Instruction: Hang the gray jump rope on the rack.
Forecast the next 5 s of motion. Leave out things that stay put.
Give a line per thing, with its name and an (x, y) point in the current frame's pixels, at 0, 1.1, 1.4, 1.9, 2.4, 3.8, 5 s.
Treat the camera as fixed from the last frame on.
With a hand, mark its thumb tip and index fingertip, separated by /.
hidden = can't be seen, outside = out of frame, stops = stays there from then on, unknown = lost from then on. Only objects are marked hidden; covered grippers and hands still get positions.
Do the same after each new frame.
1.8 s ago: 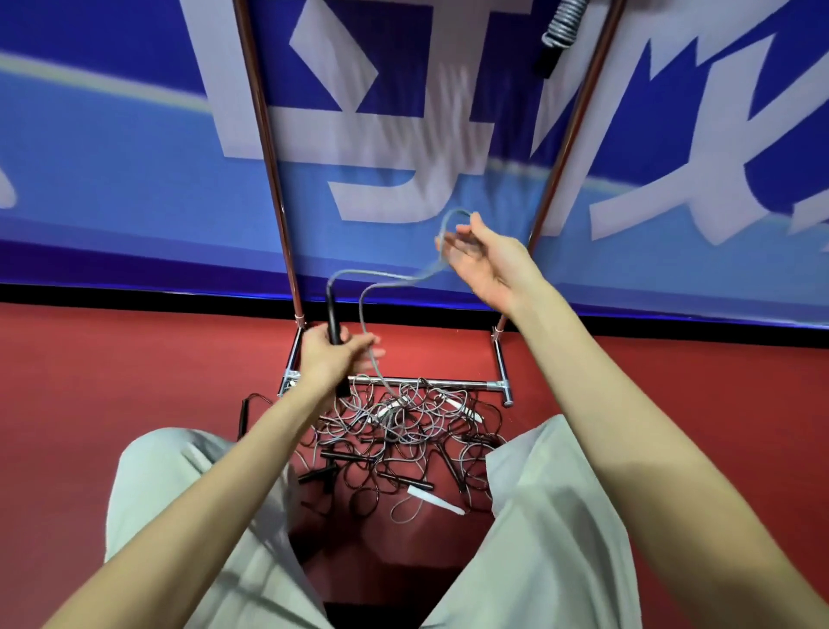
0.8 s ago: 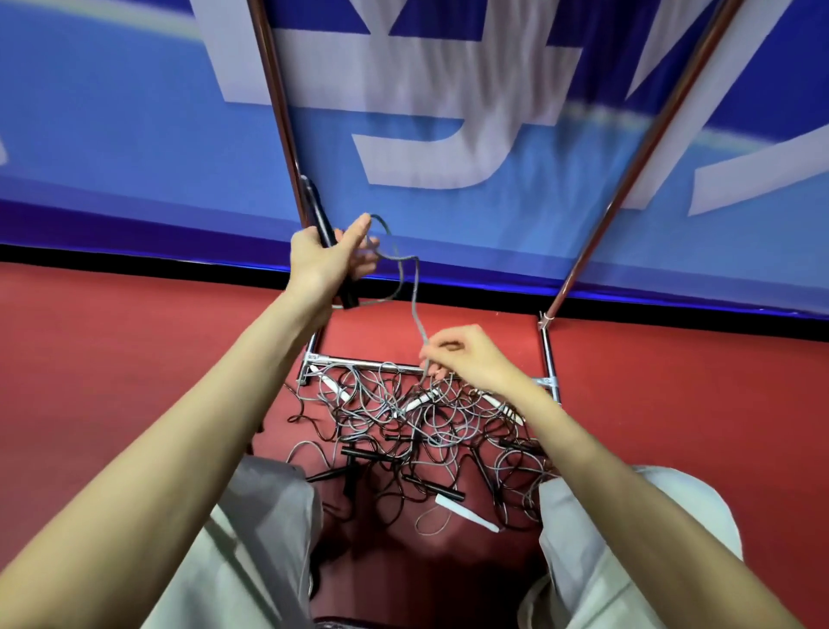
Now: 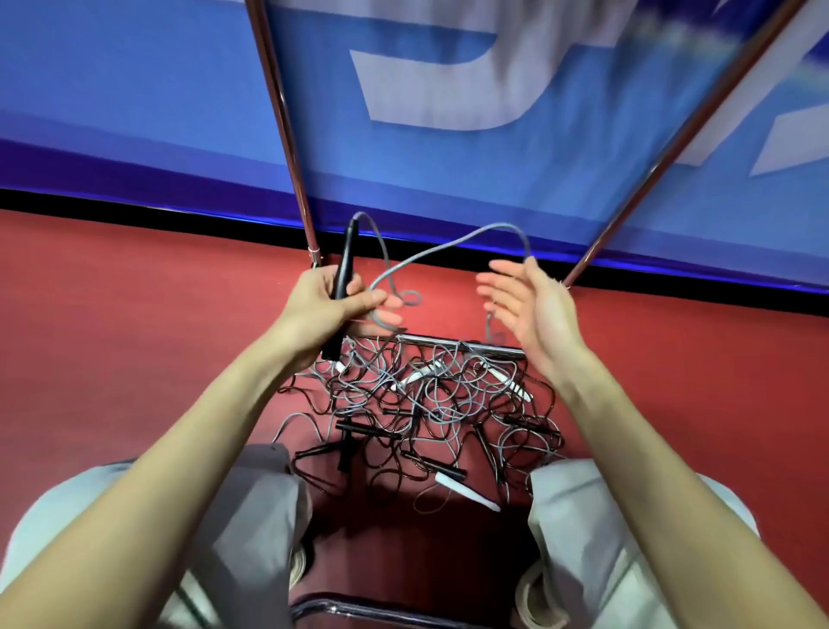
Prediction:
gray jump rope with black handles: (342, 285) (414, 338) (391, 298) (373, 276) (343, 272) (379, 272) (392, 288)
left hand: (380, 301)/(352, 292) (443, 364)/(417, 350) (431, 323)/(400, 308) (416, 281)/(385, 276) (378, 257)/(379, 264) (421, 281)/(396, 269) (427, 305)/(403, 294)
right hand: (524, 259)/(487, 268) (534, 242)/(532, 230) (512, 249)/(507, 240) (493, 263)/(470, 264) (445, 311)/(441, 306) (423, 369)/(413, 323) (536, 245)/(533, 235)

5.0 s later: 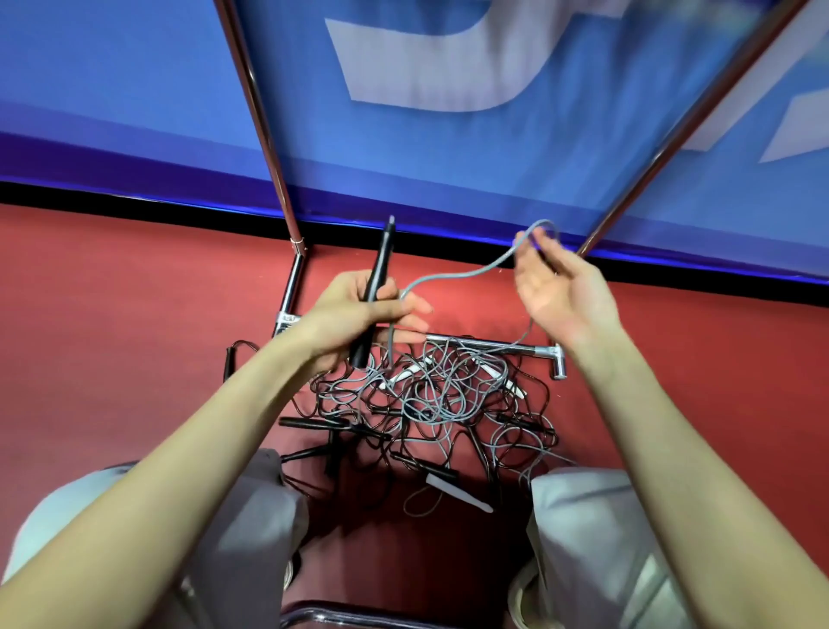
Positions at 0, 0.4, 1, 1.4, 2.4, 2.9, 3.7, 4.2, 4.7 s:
gray jump rope with black handles: (373, 293) (372, 259) (400, 343) (393, 331) (405, 341) (420, 340) (435, 277) (343, 177) (338, 241)
left hand: (411, 311)/(383, 301) (414, 269)/(381, 267) (422, 377)/(413, 357) (418, 357)/(399, 348) (388, 317)/(392, 309) (431, 348)/(446, 329) (442, 297)/(435, 321) (350, 181)/(367, 206) (348, 242)/(349, 269)
right hand: (532, 243)/(529, 232) (410, 382)/(392, 369) (484, 251)/(463, 265) (562, 223)/(541, 219) (456, 298)/(441, 302) (459, 281)/(444, 296) (533, 240)/(502, 243) (429, 285)/(420, 304) (396, 330)/(384, 317)

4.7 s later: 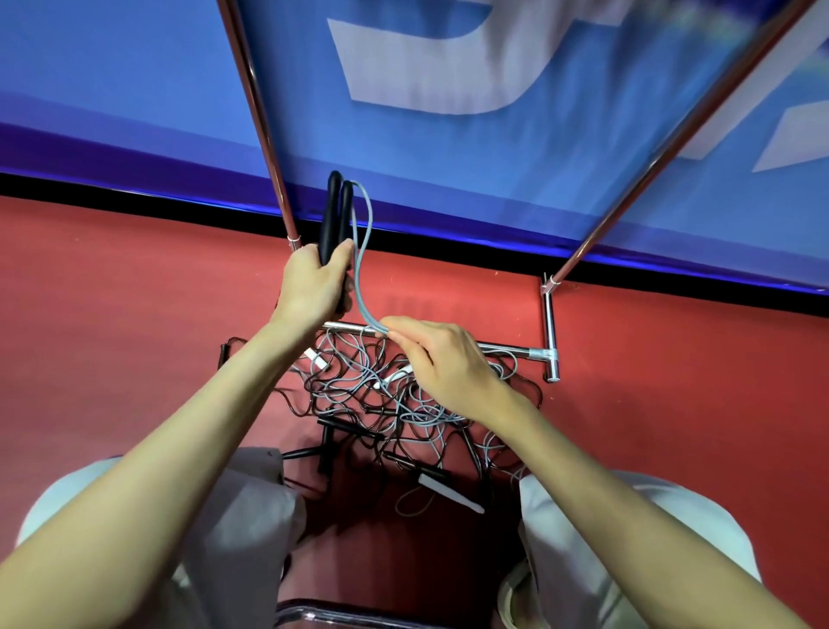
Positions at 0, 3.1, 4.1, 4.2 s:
gray jump rope with black handles: (337, 240) (439, 336) (427, 296) (436, 311)
left hand: (346, 241)/(346, 268) (446, 387)/(424, 381) (413, 298)/(400, 314) (430, 320)/(410, 321)
right hand: (392, 329)/(380, 316) (450, 337)/(439, 333) (427, 286)/(419, 345) (437, 279)/(432, 341)

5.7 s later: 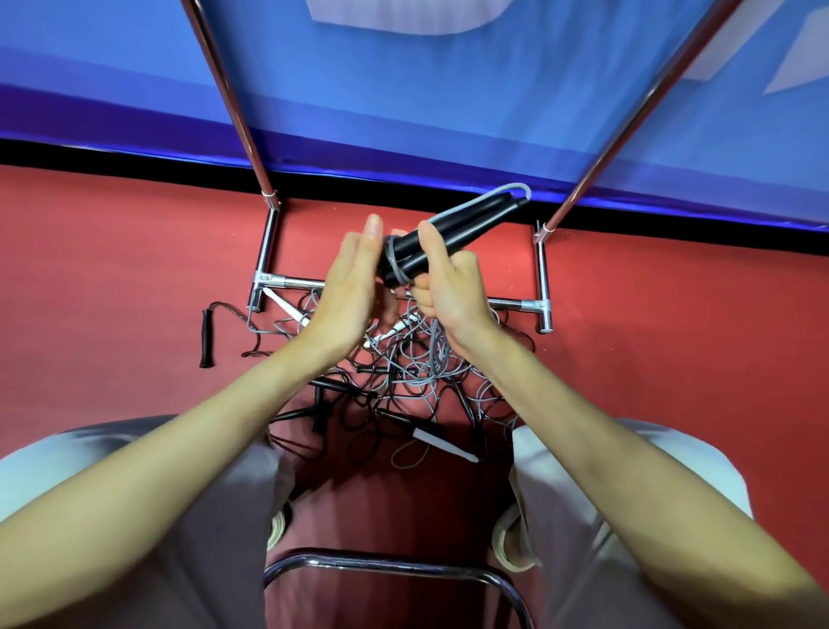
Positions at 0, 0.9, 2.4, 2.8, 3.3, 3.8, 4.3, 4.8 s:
gray jump rope with black handles: (440, 240) (415, 252) (431, 273) (410, 273) (403, 268) (398, 267) (423, 278) (426, 252)
left hand: (378, 212)/(399, 259) (391, 271)/(375, 289) (402, 261)/(384, 282) (365, 257)/(368, 311) (332, 237)/(338, 281) (334, 245)/(337, 250) (371, 244)/(365, 280) (386, 228)/(395, 277)
right hand: (420, 227)/(411, 268) (381, 249)/(371, 267) (411, 258)/(417, 281) (376, 271)/(393, 285) (368, 263)/(371, 290) (382, 261)/(375, 281) (416, 242)/(413, 285) (409, 246)/(398, 255)

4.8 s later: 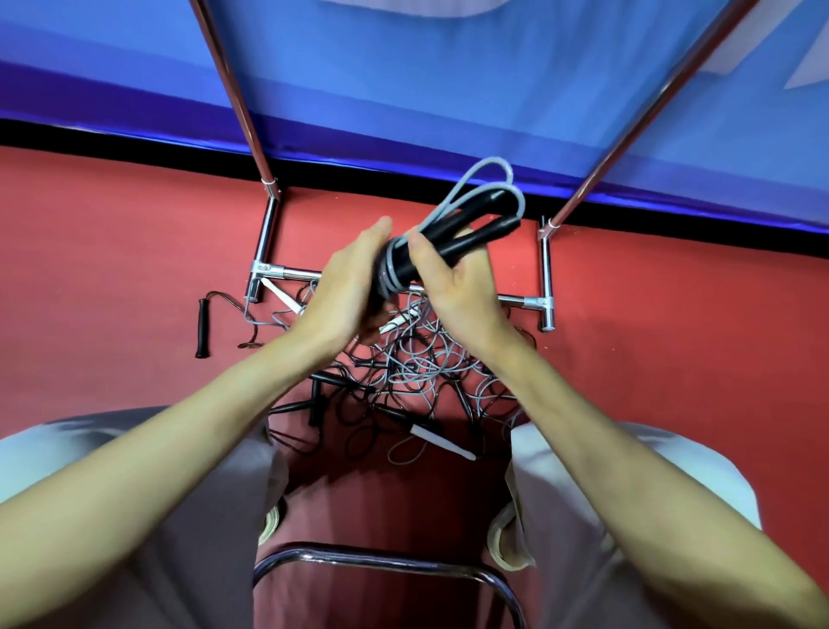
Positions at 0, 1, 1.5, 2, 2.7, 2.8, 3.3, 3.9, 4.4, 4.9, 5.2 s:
gray jump rope with black handles: (430, 246) (396, 237) (426, 256) (430, 234) (401, 226) (412, 227) (426, 250) (423, 245) (409, 240) (416, 232) (413, 232)
left hand: (388, 220)/(397, 272) (360, 211)/(359, 222) (395, 275)/(403, 239) (388, 220)/(395, 250) (367, 210)/(355, 238) (389, 219)/(376, 237) (406, 264)/(391, 248) (400, 249)/(405, 275) (391, 249)/(371, 226) (400, 257)/(402, 214) (404, 245)/(405, 221)
right hand: (412, 239)/(400, 248) (400, 289)/(394, 306) (414, 225)/(405, 289) (405, 231)/(389, 276) (403, 235)/(390, 276) (419, 236)/(400, 265) (434, 241)/(408, 279) (413, 225)/(392, 262) (415, 239)/(404, 286) (416, 236)/(405, 266) (413, 238)/(413, 276)

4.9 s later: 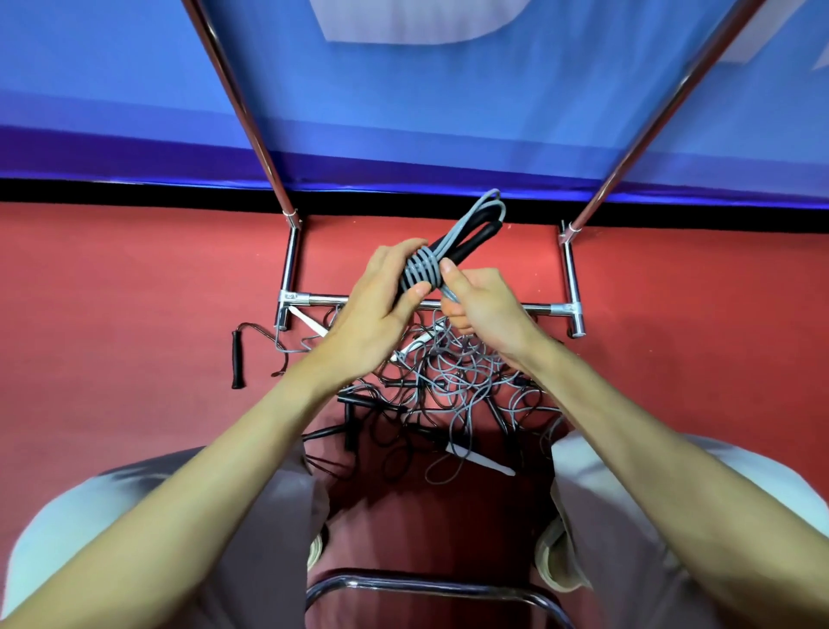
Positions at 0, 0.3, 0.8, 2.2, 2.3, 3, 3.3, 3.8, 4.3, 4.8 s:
gray jump rope with black handles: (439, 257) (437, 257) (432, 269) (463, 262) (454, 251) (440, 251) (456, 265) (432, 271) (406, 266) (454, 291)
left hand: (426, 283)/(424, 240) (429, 272)/(428, 247) (431, 275)/(409, 274) (440, 274)/(451, 300) (430, 262)/(444, 288) (415, 265)/(396, 244) (436, 292)/(418, 251) (440, 274)/(425, 262) (405, 277)/(390, 259) (434, 320)/(432, 288)
right hand: (440, 260)/(430, 290) (437, 263)/(440, 301) (447, 257)/(411, 311) (462, 220)/(441, 280) (451, 219)/(429, 281) (446, 228)/(424, 274) (457, 237)/(456, 275) (463, 228)/(421, 299) (428, 280)/(414, 322) (441, 274)/(465, 312)

